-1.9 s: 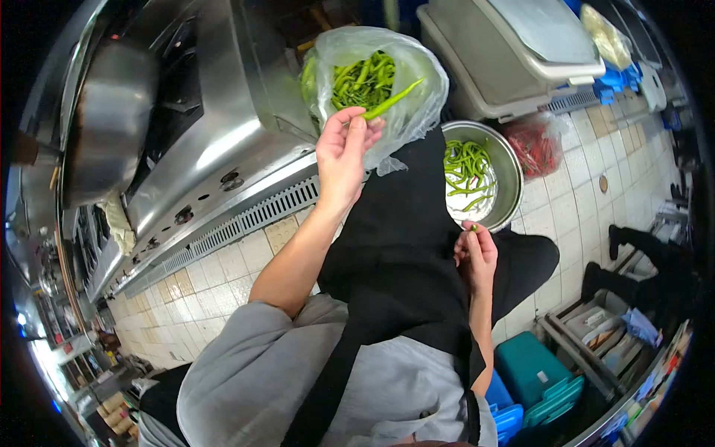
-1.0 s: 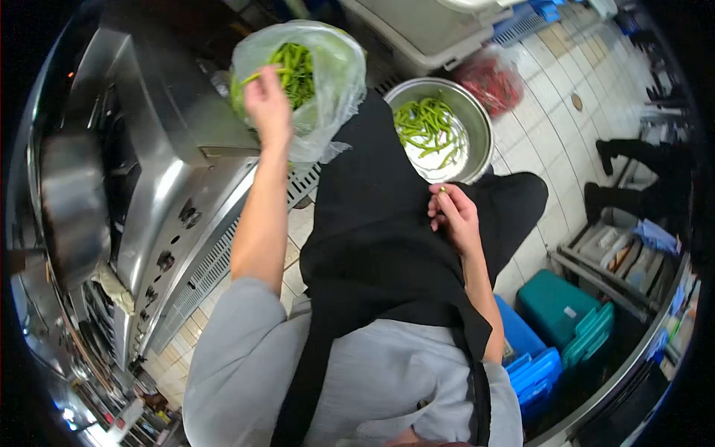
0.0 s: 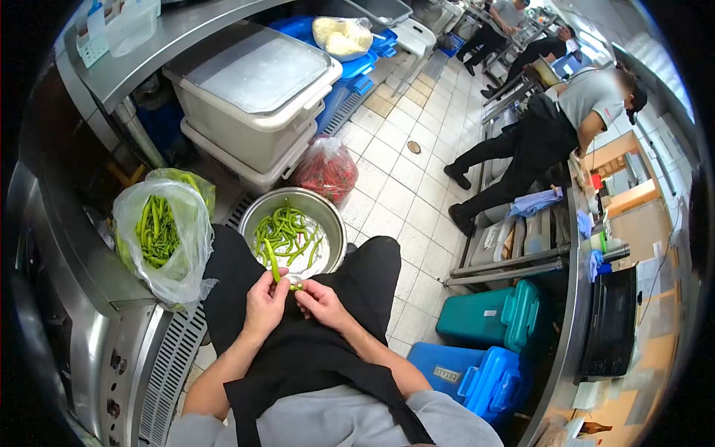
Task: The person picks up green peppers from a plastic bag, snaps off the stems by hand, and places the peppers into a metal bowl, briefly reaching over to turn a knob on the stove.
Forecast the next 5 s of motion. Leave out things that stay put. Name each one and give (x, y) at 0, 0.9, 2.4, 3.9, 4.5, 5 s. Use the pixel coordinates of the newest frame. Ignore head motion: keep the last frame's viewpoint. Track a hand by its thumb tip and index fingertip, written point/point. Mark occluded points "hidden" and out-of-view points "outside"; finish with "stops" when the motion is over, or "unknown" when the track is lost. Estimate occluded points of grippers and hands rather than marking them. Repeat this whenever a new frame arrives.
long green pepper: (274, 264) (298, 280) (301, 289) hidden hidden hidden
left hand: (287, 281)/(286, 271) (295, 285)/(302, 286) (297, 293)/(300, 285) (158, 213)/(154, 214) (161, 224)/(161, 224) (171, 208)/(168, 207)
right hand: (299, 293)/(294, 293) (303, 302)/(295, 301) (300, 294)/(295, 298) (322, 266)/(306, 266) (318, 273)/(309, 277) (321, 273)/(310, 277)

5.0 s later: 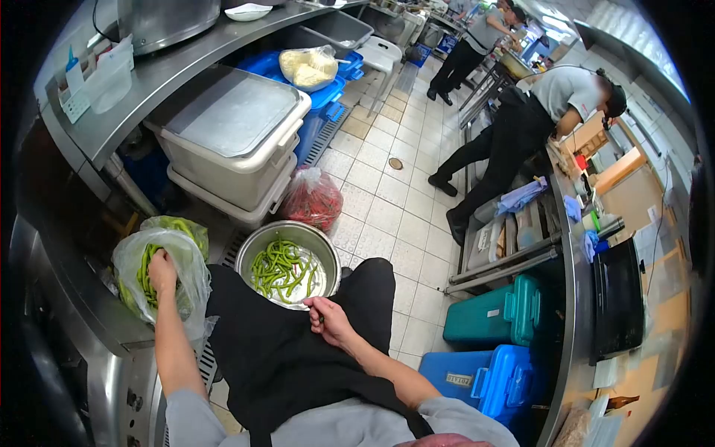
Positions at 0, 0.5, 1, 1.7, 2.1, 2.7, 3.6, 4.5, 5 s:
green pepper: hidden (157, 254) (230, 273) (302, 308) (298, 314) hidden hidden hidden hidden
green pepper: hidden hidden hidden hidden hidden hidden (154, 266) (270, 323) (280, 318)
left hand: (168, 253)/(165, 252) (156, 262)/(155, 263) (223, 285)/(220, 284) (308, 309)/(307, 297) (299, 308)/(288, 308) (287, 283)/(293, 289) (156, 273)/(153, 273) (261, 328)/(261, 322) (268, 324)/(267, 314)
right hand: (315, 299)/(305, 304) (309, 300)/(300, 306) (299, 308)/(290, 315) (306, 314)/(297, 321) (303, 317)/(300, 325) (305, 322)/(296, 328) (301, 312)/(296, 317) (300, 317)/(293, 321) (296, 318)/(290, 325)

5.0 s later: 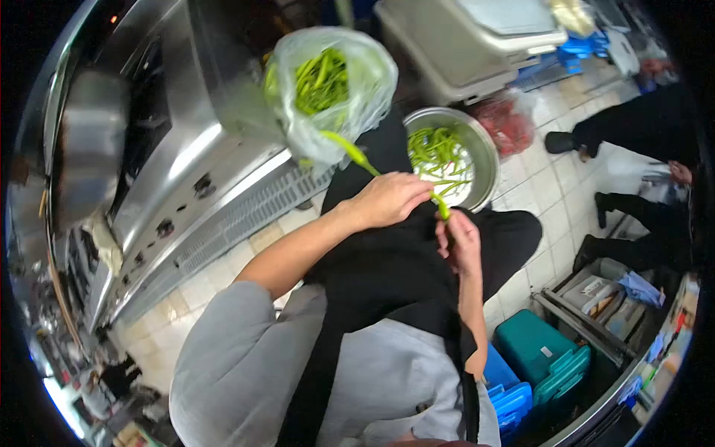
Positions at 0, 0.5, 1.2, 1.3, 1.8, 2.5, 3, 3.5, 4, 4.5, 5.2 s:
green pepper: (439, 203) (465, 216) hidden hidden hidden hidden hidden hidden hidden hidden hidden
long-stemmed green pepper: (350, 149) (350, 149) (350, 149) (356, 157) (430, 209) (430, 220) (445, 223) hidden hidden hidden hidden
handful of green peppers: hidden hidden hidden hidden hidden hidden hidden hidden hidden (315, 70) (454, 187)
bunch of pepper stems: hidden hidden (474, 242) (465, 237) (456, 235) hidden hidden (466, 223) (465, 222) (463, 224) (453, 223)
left hand: (425, 200)/(430, 190) (459, 222)/(466, 213) (371, 166)/(392, 149) (339, 156)/(356, 139) (414, 207)/(431, 196) (424, 218)/(437, 214) (442, 229)/(455, 220) (405, 110)/(405, 93) (330, 78)/(320, 72) (323, 74)/(317, 69) (449, 181)/(461, 186)
right hand: (453, 215)/(439, 216) (466, 225)/(455, 234) (484, 227)/(474, 225) (475, 220)/(463, 220) (460, 216)/(449, 218) (438, 227)/(426, 226) (457, 232)/(442, 237) (473, 222)/(460, 216) (472, 222)/(458, 215) (471, 218)/(457, 212) (460, 215)/(445, 207)

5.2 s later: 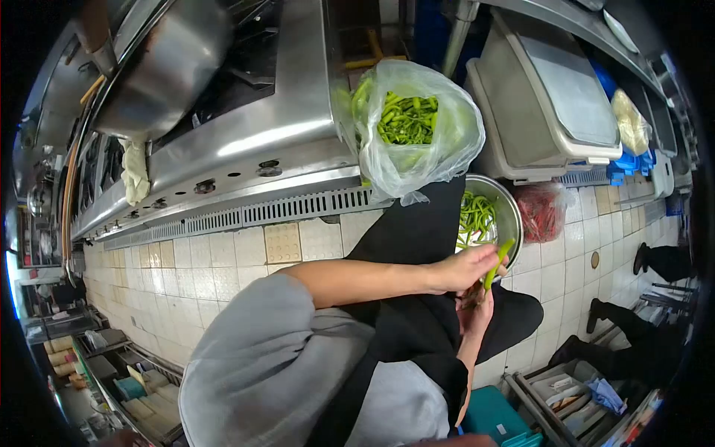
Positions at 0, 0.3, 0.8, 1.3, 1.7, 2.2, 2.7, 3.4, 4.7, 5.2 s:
handful of green peppers: (498, 260) (484, 261) (486, 261) (473, 259) (484, 263) (480, 261) (482, 279) hidden hidden hidden
bunch of pepper stems: (480, 289) (476, 288) (471, 285) hidden hidden hidden hidden (483, 291) (461, 286) (462, 290)
left hand: (497, 254)/(503, 261) (484, 257)/(486, 256) (482, 276)/(479, 269) (474, 270)/(461, 267) (482, 274)/(475, 268) (487, 282)/(490, 274) (492, 285)/(492, 294) (421, 121)/(419, 115) (478, 279)/(480, 271) (483, 273)/(465, 283)
right hand: (488, 284)/(477, 273) (487, 286)/(470, 275) (469, 287)/(463, 285) (462, 293)/(457, 290) (469, 290)/(464, 289) (468, 294)/(467, 286) (475, 305)/(470, 301) (486, 294)/(478, 291) (467, 287)/(460, 285) (463, 294)/(455, 289)

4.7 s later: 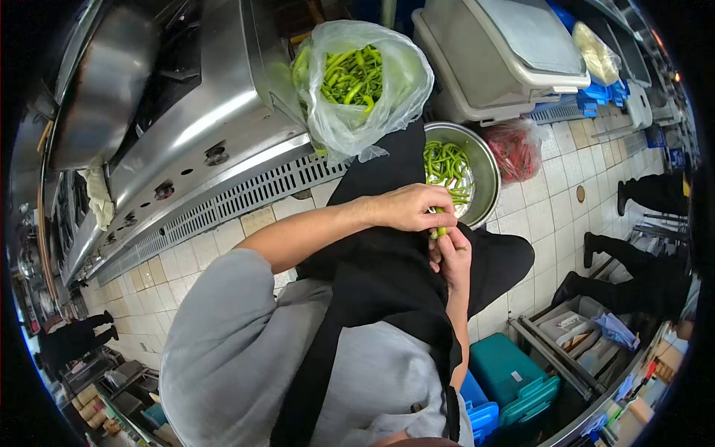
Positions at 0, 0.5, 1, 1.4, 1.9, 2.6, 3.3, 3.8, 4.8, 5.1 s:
curved green pepper: (368, 104) (368, 104) (370, 96) (372, 90) (445, 217) (446, 229) (467, 213) hidden hidden hidden
bunch of pepper stems: (435, 235) (436, 239) (449, 234) (462, 231) (448, 238) (443, 244) (446, 249) (452, 240) stops
left hand: (450, 224)/(451, 215) (456, 217)/(439, 231) (380, 92)/(379, 85) (368, 91)/(364, 82) (442, 208)/(444, 211) (445, 234)/(448, 226) (467, 204)/(467, 209) (357, 99)/(354, 91) (427, 222)/(448, 221) (436, 237)/(446, 226)
right hand: (441, 235)/(434, 234) (439, 243)/(429, 239) (448, 237)/(440, 232) (463, 233)/(455, 226) (451, 239)/(443, 234) (441, 240)/(431, 238) (444, 244)/(434, 244) (452, 235)/(439, 237) (448, 234)/(433, 234) (442, 238)/(431, 238)

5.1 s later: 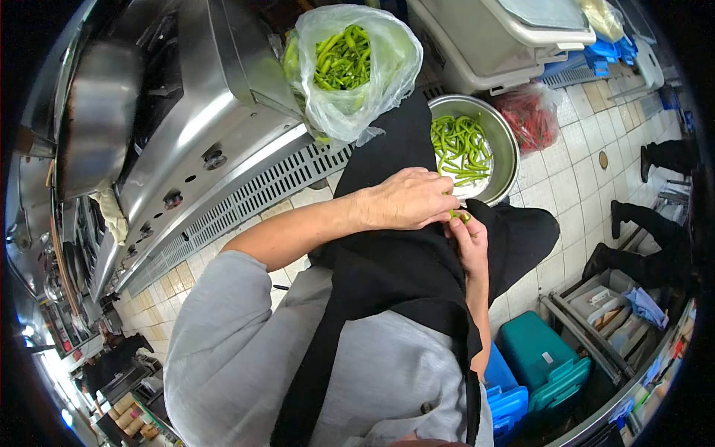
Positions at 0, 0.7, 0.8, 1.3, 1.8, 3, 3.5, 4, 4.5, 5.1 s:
slender green pepper: hidden hidden hidden (340, 56) (352, 163) (352, 163) (410, 189) (434, 199) (443, 211) hidden
bunch of pepper stems: (465, 217) (478, 218) (476, 212) (477, 214) (440, 157) hidden hidden hidden hidden hidden
left hand: (445, 216)/(455, 204) (365, 86)/(364, 71) (337, 84)/(334, 72) (353, 75)/(353, 69) (405, 203)/(413, 190) (422, 184)/(419, 195) (400, 211)/(412, 196) (431, 206)/(443, 193) (438, 212)/(454, 205) (456, 144)/(457, 111)
right hand: (455, 216)/(444, 218) (469, 216)/(459, 216) (469, 210)/(458, 211) (473, 214)/(462, 214) (429, 159)/(421, 166) (465, 209)/(456, 196) (460, 210)/(456, 196) (451, 220)/(452, 204) (451, 222)/(442, 223) (470, 216)/(460, 217)

